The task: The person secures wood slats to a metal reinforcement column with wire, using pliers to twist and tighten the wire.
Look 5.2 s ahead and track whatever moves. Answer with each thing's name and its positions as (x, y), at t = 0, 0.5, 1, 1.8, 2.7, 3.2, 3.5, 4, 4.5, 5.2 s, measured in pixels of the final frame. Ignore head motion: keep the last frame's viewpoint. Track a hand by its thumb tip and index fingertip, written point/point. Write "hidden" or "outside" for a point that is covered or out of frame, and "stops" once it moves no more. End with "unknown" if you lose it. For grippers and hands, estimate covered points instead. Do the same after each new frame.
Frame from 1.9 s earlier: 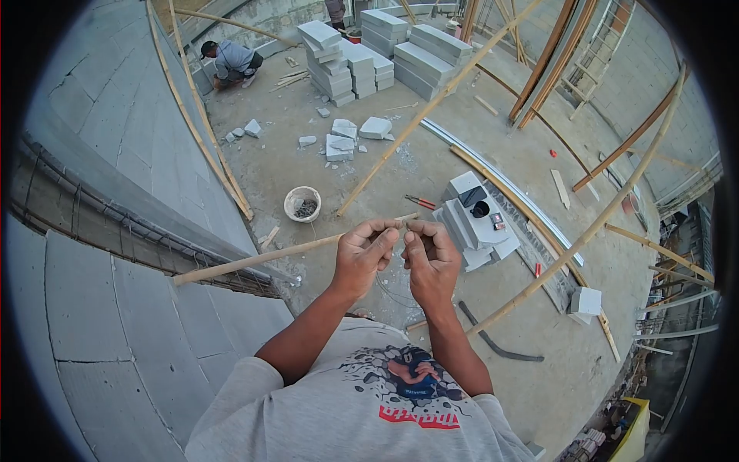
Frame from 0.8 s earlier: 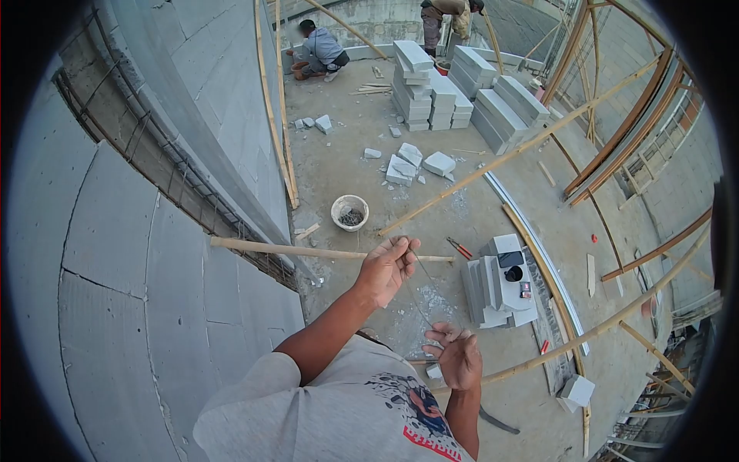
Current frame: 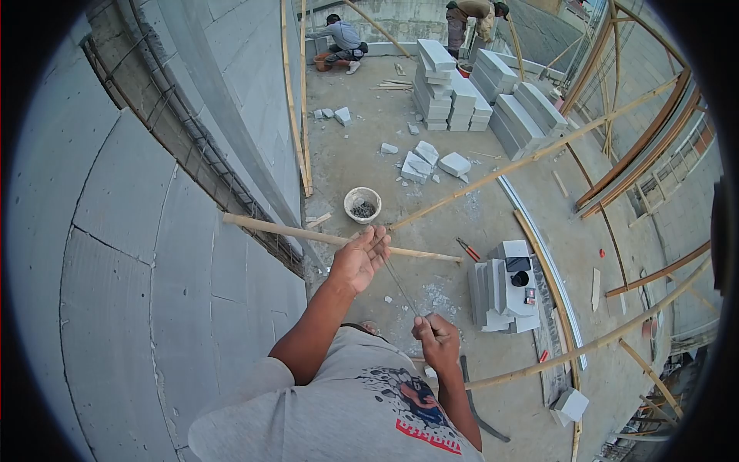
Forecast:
left hand: (370, 228)/(374, 228) (369, 231)/(372, 230) (371, 224)/(376, 225) (395, 257)/(398, 251) (387, 265)/(384, 267) (380, 253)/(380, 252) (382, 253)/(378, 248) (401, 274)/(394, 265) (403, 278)/(398, 271) (403, 280)/(402, 274)
right hand: (417, 322)/(420, 332) (415, 324)/(418, 333) (414, 319)/(408, 318) (414, 312)/(405, 315) (424, 315)/(419, 320) (418, 320)/(409, 319) (416, 318)/(408, 318) (412, 319)/(406, 318) (408, 320)/(407, 317) (406, 321)/(407, 324)

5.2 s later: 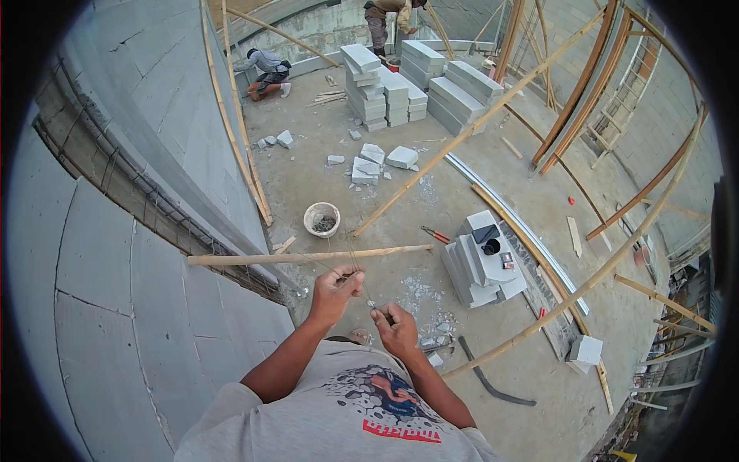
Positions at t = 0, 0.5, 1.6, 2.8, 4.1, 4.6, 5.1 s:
thin tie wire: (363, 293) (361, 300) (359, 293) (360, 286) (375, 275) (364, 275) (355, 290)
left hand: (358, 275)/(358, 270) (350, 267)/(359, 267) (353, 268)/(358, 267) (347, 264)/(352, 264) (361, 240)/(364, 242) (351, 227)/(359, 230) (332, 233)/(342, 236)
right hand: (375, 314)/(378, 317) (380, 316)/(375, 321) (370, 315)/(368, 320) (374, 302)/(373, 308) (386, 296)/(388, 302) (379, 304)/(382, 310) (380, 323)/(380, 327)

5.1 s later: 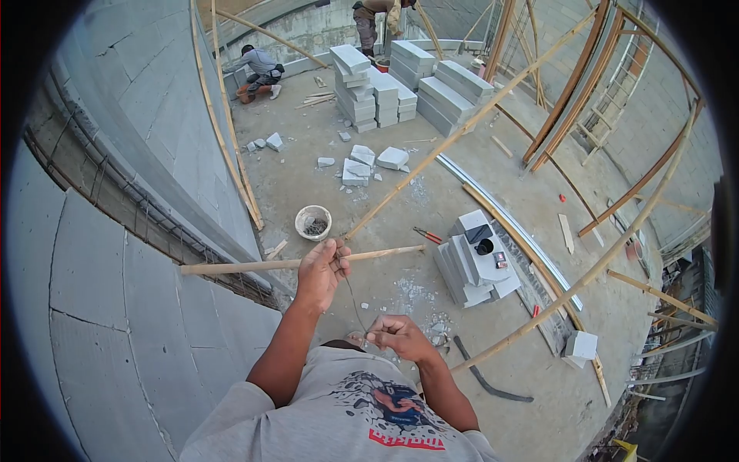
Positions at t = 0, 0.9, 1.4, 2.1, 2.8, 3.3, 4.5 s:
thin tie wire: (352, 298) (378, 317) (405, 318) (346, 270) (289, 227) (237, 200) (192, 199)
long wooden slat: (296, 264) (296, 264) (296, 264) (296, 264) (296, 264) (280, 272) (282, 241)
long grey metal bar: (171, 202) (171, 202) (171, 202) (171, 202) (171, 202) (171, 202) (166, 181)
left hand: (327, 240)/(337, 243) (349, 261)/(359, 265) (364, 267)/(374, 269) (320, 223)/(324, 231) (252, 222)/(255, 226) (192, 269)/(194, 269) (200, 230)/(189, 224)
right hand: (378, 330)/(378, 334) (393, 350)/(398, 345) (426, 345)/(430, 349) (370, 308)/(373, 311) (298, 254)/(297, 259) (247, 226)/(251, 227) (195, 231)/(193, 213)

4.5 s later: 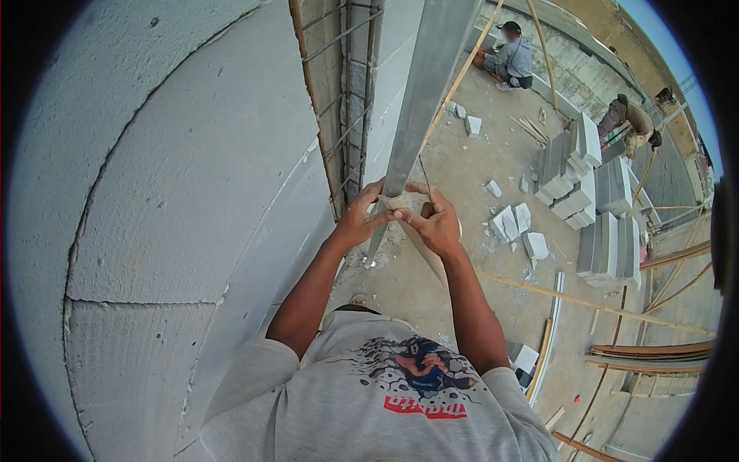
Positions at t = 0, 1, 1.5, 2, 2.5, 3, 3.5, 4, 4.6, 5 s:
thin tie wire: (425, 177) (407, 181) (385, 155) (423, 185) (407, 195) hidden hidden hidden hidden hidden
long wooden slat: (426, 252) (421, 260) (420, 264) (419, 261) (421, 263) (417, 262) (425, 270) stops
long grey metal bar: (416, 121) (427, 114) (427, 113) (429, 113) (416, 115) (404, 117) (397, 119) (399, 121) (404, 121) (406, 121)
left hand: (400, 215)/(388, 181) (396, 227)/(386, 199) (394, 233)/(387, 206) (392, 232)/(384, 204) (390, 232)/(376, 202) (391, 233)/(376, 206) (390, 229)/(374, 201) (400, 223)/(394, 201) (401, 216)/(394, 199) (396, 218)/(394, 198)
right hand: (397, 217)/(410, 188) (389, 224)/(400, 198) (383, 225)/(396, 205) (434, 205)/(429, 198) (422, 201)/(409, 198) (412, 193)/(409, 188) (405, 237)/(412, 205) (365, 265)/(408, 207) (366, 245)/(410, 202) (360, 243)/(408, 204)

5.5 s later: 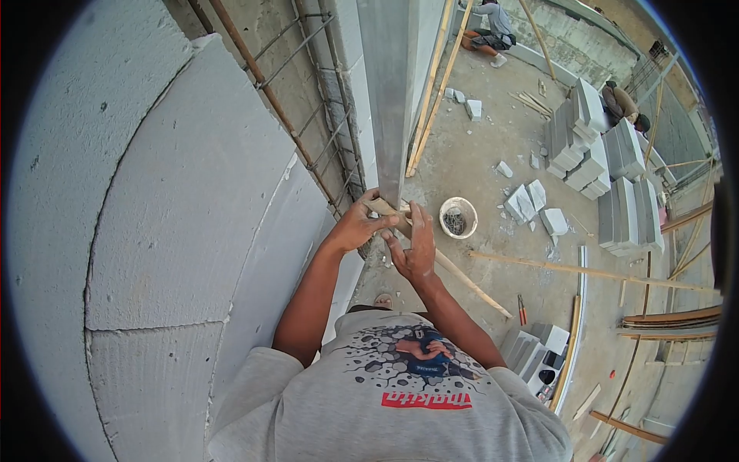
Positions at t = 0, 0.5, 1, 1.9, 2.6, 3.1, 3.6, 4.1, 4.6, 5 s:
long wooden slat: (442, 260) (447, 265) (450, 259) (402, 217) (399, 220) (395, 215) (393, 215) (399, 216) (443, 255) (443, 256)
long grey metal bar: (391, 118) (403, 113) (413, 109) (420, 108) (421, 114) (415, 113) (402, 112) (422, 117) (447, 110) (444, 108)
left hand: (397, 218)/(393, 201) (393, 223)/(393, 193) (398, 226)/(406, 194) (397, 231)/(405, 201) (397, 232)/(402, 205) (397, 231)/(403, 203) (398, 229)/(403, 199) (396, 228)/(403, 193) (401, 224)/(402, 188) (399, 220)/(386, 193)
right hand: (386, 235)/(414, 204) (402, 221)/(407, 213) (405, 221)/(411, 202) (402, 212)/(408, 229) (411, 232)/(412, 216) (406, 232)/(410, 222) (409, 212)/(403, 226) (409, 229)/(411, 217) (406, 220)/(416, 221) (408, 215)/(417, 217)

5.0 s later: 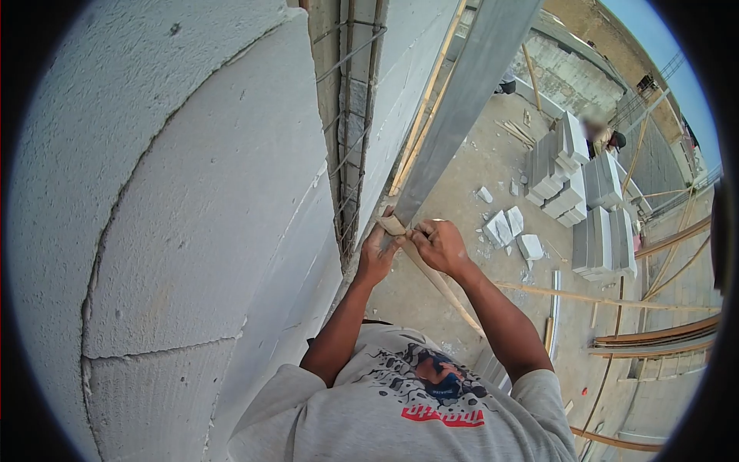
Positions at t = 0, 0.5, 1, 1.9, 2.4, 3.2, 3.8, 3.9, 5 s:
long wooden slat: (432, 275) (388, 233) (450, 292) (477, 327) stops
long grey metal bar: (447, 133) (408, 137) (307, 140) (375, 254) stops
left hand: (404, 238)/(391, 211) (399, 239)/(392, 220) (380, 236)/(380, 227) (381, 323)/(371, 315) (476, 331)/(465, 323) (498, 335)/(490, 328) (493, 331)/(487, 328) (494, 330)/(488, 327) (475, 347)/(465, 341)
right hand: (415, 233)/(422, 236) (413, 228)/(408, 239) (403, 249)/(402, 254) (469, 385)/(462, 390) (464, 410)/(456, 416) (450, 417)/(440, 417) (450, 413)/(440, 413) (453, 412)/(442, 413) (466, 418)/(460, 421)

